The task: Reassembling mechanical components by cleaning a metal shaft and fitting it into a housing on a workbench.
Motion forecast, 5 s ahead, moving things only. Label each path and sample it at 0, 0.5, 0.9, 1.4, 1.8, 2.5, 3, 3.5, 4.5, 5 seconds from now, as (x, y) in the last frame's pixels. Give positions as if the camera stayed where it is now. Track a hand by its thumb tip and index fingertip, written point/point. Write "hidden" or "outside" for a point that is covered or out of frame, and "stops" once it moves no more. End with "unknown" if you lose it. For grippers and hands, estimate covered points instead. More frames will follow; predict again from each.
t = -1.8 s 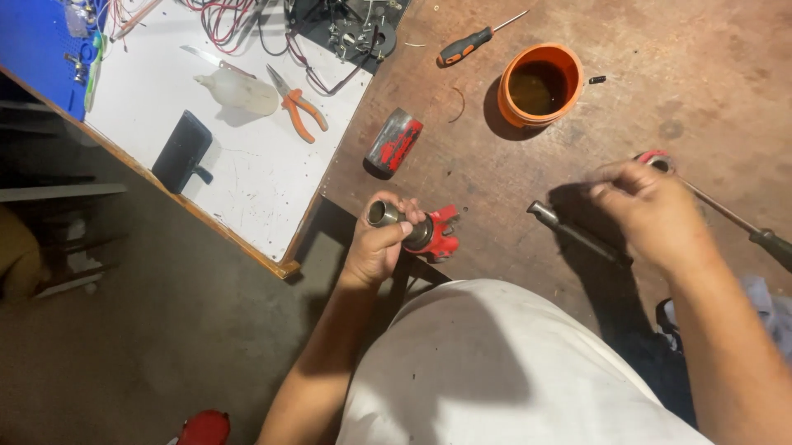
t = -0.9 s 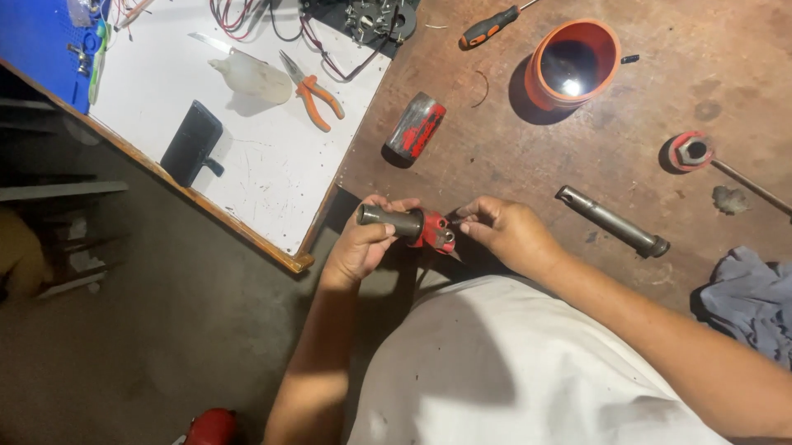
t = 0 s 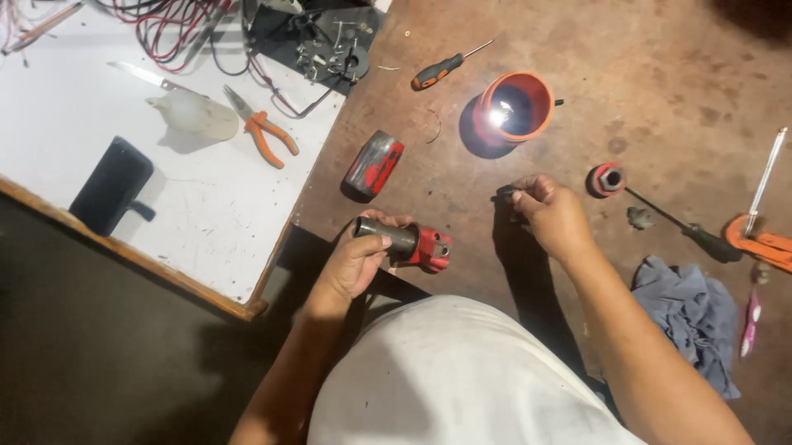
small dark tapered valve pin: (506, 195) (538, 178) stops
left hand: (395, 243)/(384, 221) (386, 242)/(377, 231) (385, 241)/(378, 248) (391, 215)/(398, 237) (385, 216)/(382, 232) (387, 218)/(381, 233) (393, 212)/(380, 227) (385, 210)/(376, 228) (386, 217)/(384, 231) (389, 217)/(384, 232)
right hand: (512, 197)/(512, 189) (546, 176)/(551, 167) (554, 114)/(556, 101) (562, 123)/(555, 102) (488, 219)/(492, 217) (452, 249)/(453, 252) (449, 247)/(453, 247) (413, 237)/(412, 235) (423, 243)/(421, 231) (430, 243)/(427, 232)

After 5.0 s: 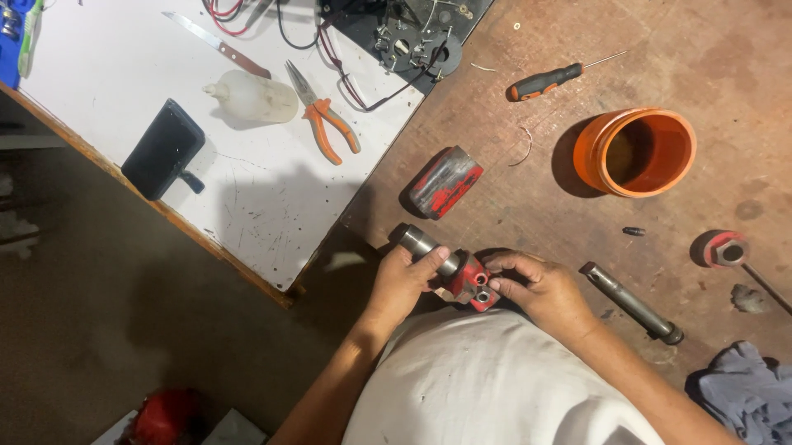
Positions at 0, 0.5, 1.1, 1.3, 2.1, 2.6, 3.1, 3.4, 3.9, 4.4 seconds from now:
small black set screw: (695, 152) (695, 152) (695, 154) (673, 188) hidden hidden hidden hidden hidden hidden
right hand: (490, 283)/(489, 269) (616, 238)/(613, 230) (689, 161)/(692, 151) (670, 196)/(680, 182) (482, 287)/(484, 278) (493, 298)/(490, 277) (507, 301)/(506, 284) (485, 299)/(480, 283) (482, 311)/(488, 275) (536, 291)/(543, 260)

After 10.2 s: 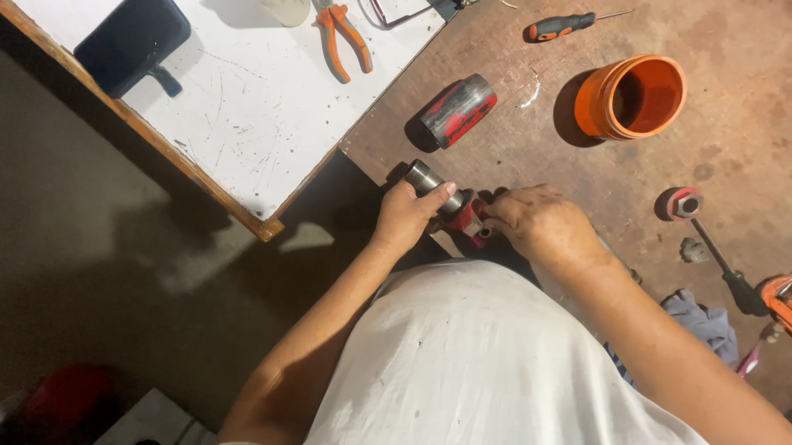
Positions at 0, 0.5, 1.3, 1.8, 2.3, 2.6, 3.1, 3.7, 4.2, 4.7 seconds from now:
red jack housing with steel cylinder: (455, 205) (454, 205) (456, 206) (457, 207) (488, 209) (488, 216) (464, 200) (472, 229) (491, 231) (487, 227)
left hand: (456, 187)/(444, 191) (455, 187)/(441, 190) (454, 189)/(441, 192) (453, 187)/(441, 190) (483, 214)/(456, 206) (482, 234)/(460, 216) (434, 230)/(422, 217) (419, 253)/(445, 226) (436, 252)/(460, 233) (441, 238)/(455, 218)
right hand: (486, 219)/(491, 214) (485, 222)/(495, 216) (489, 222)/(499, 222) (489, 222)/(496, 217) (521, 224)/(523, 227) (524, 211)/(520, 236) (480, 217)/(501, 180) (491, 250)/(538, 198) (514, 250)/(552, 207) (509, 251)/(519, 251)

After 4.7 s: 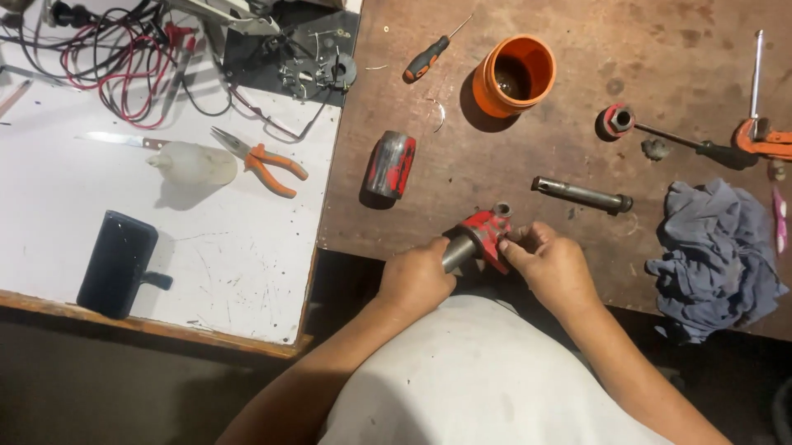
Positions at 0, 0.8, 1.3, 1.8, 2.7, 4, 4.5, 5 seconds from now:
left hand: (443, 273)/(444, 248) (443, 272)/(440, 258) (442, 269)/(443, 257) (441, 270)/(440, 257) (435, 266)/(438, 254) (432, 261)/(437, 249) (430, 264)/(437, 252) (433, 268)/(435, 250)
right hand: (505, 248)/(514, 242) (515, 240)/(515, 253) (514, 244)/(517, 254) (508, 250)/(515, 248) (506, 247)/(515, 247) (500, 243)/(513, 246) (509, 237)/(515, 252) (521, 244)/(523, 251)

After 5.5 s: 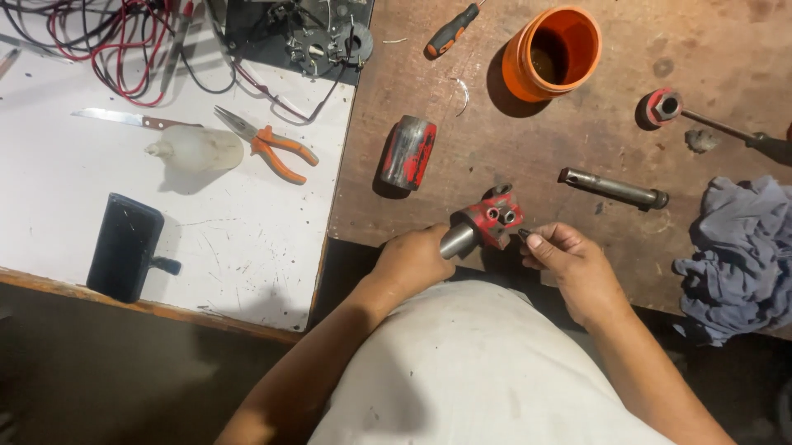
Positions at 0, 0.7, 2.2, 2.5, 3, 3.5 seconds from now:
small dark tapered valve pin: (522, 234) (515, 223) hidden (497, 212) hidden hidden
left hand: (448, 257)/(447, 244) (476, 256)/(458, 233) (469, 245)/(462, 220) (470, 233)/(464, 210) (482, 222)/(478, 203) (465, 220)/(462, 205)
right hand: (529, 236)/(524, 239) (525, 231)/(524, 226) (505, 214)/(503, 200) (500, 210)/(504, 206) (499, 211)/(500, 207) (508, 211)/(510, 204)

